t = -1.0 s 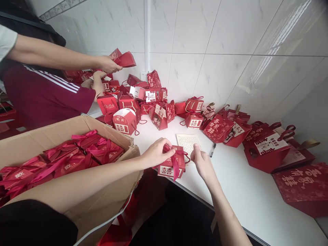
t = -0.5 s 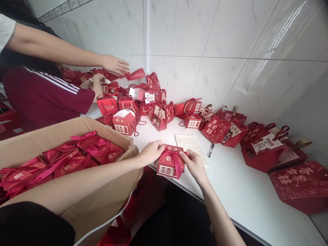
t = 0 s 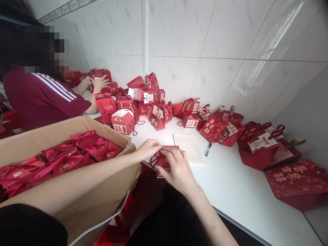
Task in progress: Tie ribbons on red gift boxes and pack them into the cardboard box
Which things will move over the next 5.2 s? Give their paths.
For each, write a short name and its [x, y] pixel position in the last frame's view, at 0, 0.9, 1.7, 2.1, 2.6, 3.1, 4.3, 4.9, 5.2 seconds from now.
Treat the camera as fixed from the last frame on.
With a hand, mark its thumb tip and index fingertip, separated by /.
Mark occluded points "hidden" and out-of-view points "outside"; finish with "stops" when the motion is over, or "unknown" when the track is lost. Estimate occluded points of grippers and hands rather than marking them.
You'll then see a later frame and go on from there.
left hand: [163, 146]/[160, 152] [163, 150]/[169, 147] [172, 155]/[172, 156] [173, 155]/[172, 155] [168, 149]/[161, 151] [161, 146]/[160, 151] [164, 149]/[171, 153] [172, 153]/[174, 155] [173, 153]/[174, 155]
right hand: [160, 164]/[162, 153] [166, 167]/[161, 167] [166, 172]/[163, 174] [186, 160]/[184, 160] [179, 148]/[182, 158] [181, 148]/[183, 159] [172, 172]/[169, 173] [187, 168]/[181, 164] [187, 170]/[181, 169]

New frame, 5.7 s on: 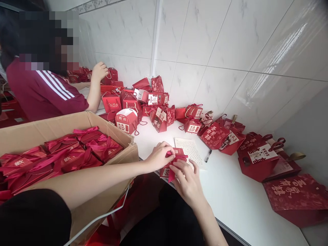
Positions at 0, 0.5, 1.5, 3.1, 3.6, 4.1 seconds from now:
red gift box with ribbon bow: [173, 163] [173, 164] [174, 161] [90, 128] [87, 128] [84, 127]
left hand: [174, 156]/[175, 158] [170, 144]/[164, 145] [173, 179]/[168, 146] [88, 131]/[69, 123] unknown
right hand: [176, 173]/[172, 167] [191, 150]/[192, 164] [183, 166]/[185, 156] unknown

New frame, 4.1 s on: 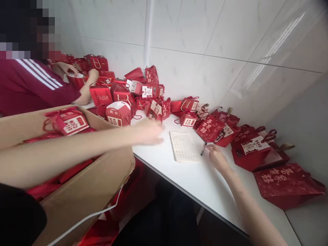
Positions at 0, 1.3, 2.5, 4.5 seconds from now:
black and clear pen: [203, 149] [213, 154] [215, 157] [203, 153]
right hand: [212, 153]/[204, 148] [201, 149]/[202, 152] [199, 154]/[204, 160] [202, 145]/[199, 140]

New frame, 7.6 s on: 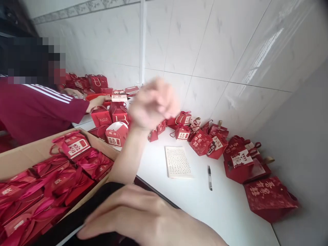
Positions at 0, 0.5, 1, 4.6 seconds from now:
white cable: [72, 234] [66, 221] [105, 192] hidden
left hand: [155, 85]/[169, 99] [207, 167]/[204, 168] unknown
right hand: outside/[79, 233] [83, 206]/[74, 205] [158, 174]/[153, 170] unknown

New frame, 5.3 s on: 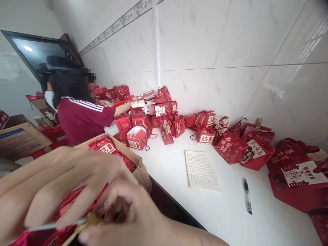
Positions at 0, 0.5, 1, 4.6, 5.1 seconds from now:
white cable: [64, 225] [122, 141] [134, 115] hidden hidden
right hand: outside/[112, 207] [159, 178]/[161, 172] [174, 177]/[174, 172] unknown

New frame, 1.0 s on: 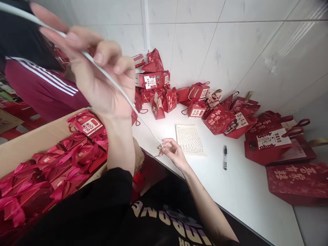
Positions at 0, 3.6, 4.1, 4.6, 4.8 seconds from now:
white cable: [113, 82] hidden hidden [109, 125] [109, 125]

